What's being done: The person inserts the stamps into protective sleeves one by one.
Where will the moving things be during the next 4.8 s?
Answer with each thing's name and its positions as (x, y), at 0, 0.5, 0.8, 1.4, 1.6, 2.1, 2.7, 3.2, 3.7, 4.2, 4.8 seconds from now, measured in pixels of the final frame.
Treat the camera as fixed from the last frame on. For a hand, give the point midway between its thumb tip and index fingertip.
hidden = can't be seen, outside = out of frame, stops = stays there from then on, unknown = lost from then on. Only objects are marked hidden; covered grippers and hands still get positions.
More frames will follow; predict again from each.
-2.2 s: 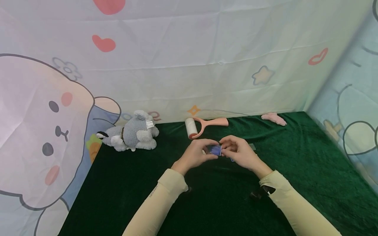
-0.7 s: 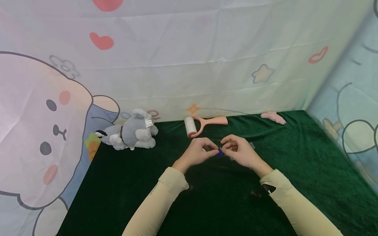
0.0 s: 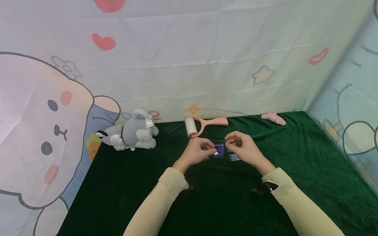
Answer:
left hand: (213, 148) (211, 146) (212, 148) (211, 151) (211, 151) (211, 150) (210, 147) (216, 148) (223, 148) (227, 146) (229, 144)
right hand: (222, 140) (224, 141) (224, 141) (223, 142) (223, 143) (224, 143) (227, 144) (232, 149) (234, 150) stops

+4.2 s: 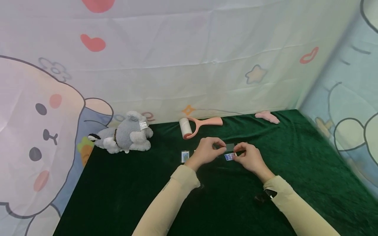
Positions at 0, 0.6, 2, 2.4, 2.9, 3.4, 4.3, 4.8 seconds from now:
blue and white stamp: (229, 157) (231, 158) (236, 154) (237, 152) (238, 151) (236, 150) (231, 143) (227, 139)
clear plastic sleeve: (229, 147) (229, 147) (229, 147) (228, 148) (227, 143) (224, 139) (220, 143) (218, 144)
left hand: (222, 146) (225, 144) (223, 143) (222, 144) (221, 141) (220, 138) (214, 144) (213, 145)
right hand: (229, 150) (230, 151) (236, 149) (237, 147) (238, 146) (235, 145) (230, 140) (228, 137)

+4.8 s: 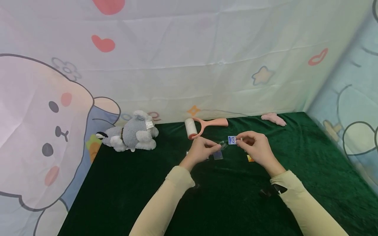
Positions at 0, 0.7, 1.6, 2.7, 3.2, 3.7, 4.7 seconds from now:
blue and white stamp: (232, 140) (230, 141) (228, 143) (227, 147) (227, 149) stops
right hand: (232, 138) (231, 139) (229, 140) (228, 143) (226, 144) (225, 145) (227, 143)

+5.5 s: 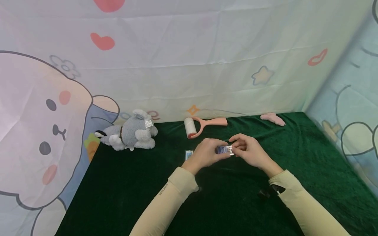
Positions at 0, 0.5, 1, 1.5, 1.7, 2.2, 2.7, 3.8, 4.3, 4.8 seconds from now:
left hand: (226, 148) (225, 147) (226, 148) (225, 146) (225, 146) (223, 148) (222, 148) (237, 144) (242, 144) (241, 144)
right hand: (226, 143) (227, 143) (231, 142) (237, 143) (239, 143) (240, 145) (241, 144) (249, 151) stops

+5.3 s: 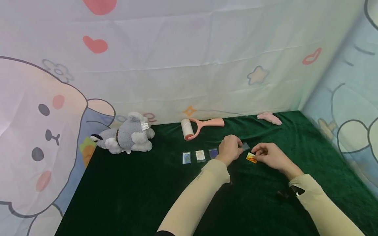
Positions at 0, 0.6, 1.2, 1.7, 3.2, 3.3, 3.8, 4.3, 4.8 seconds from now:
yellow and orange stamp: (252, 158) (253, 156) (251, 152) (247, 151) (233, 143) (232, 144) (230, 146) stops
clear plastic sleeve: (245, 147) (243, 144) (235, 147) (231, 146) (225, 148) stops
left hand: (239, 145) (237, 142) (229, 142) (227, 144) (220, 146) stops
right hand: (248, 152) (249, 149) (248, 146) (244, 146) (231, 140) (231, 141) stops

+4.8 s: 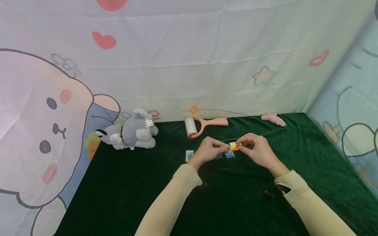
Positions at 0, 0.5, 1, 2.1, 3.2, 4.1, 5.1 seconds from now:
yellow and orange stamp: (235, 146) (235, 148) (233, 150) (233, 150) (231, 149) (232, 154) (239, 153)
clear plastic sleeve: (228, 148) (228, 149) (228, 150) (226, 150) (229, 149) (231, 153) (238, 152)
left hand: (224, 146) (225, 147) (226, 145) (226, 148) (230, 148) (228, 147) (233, 147)

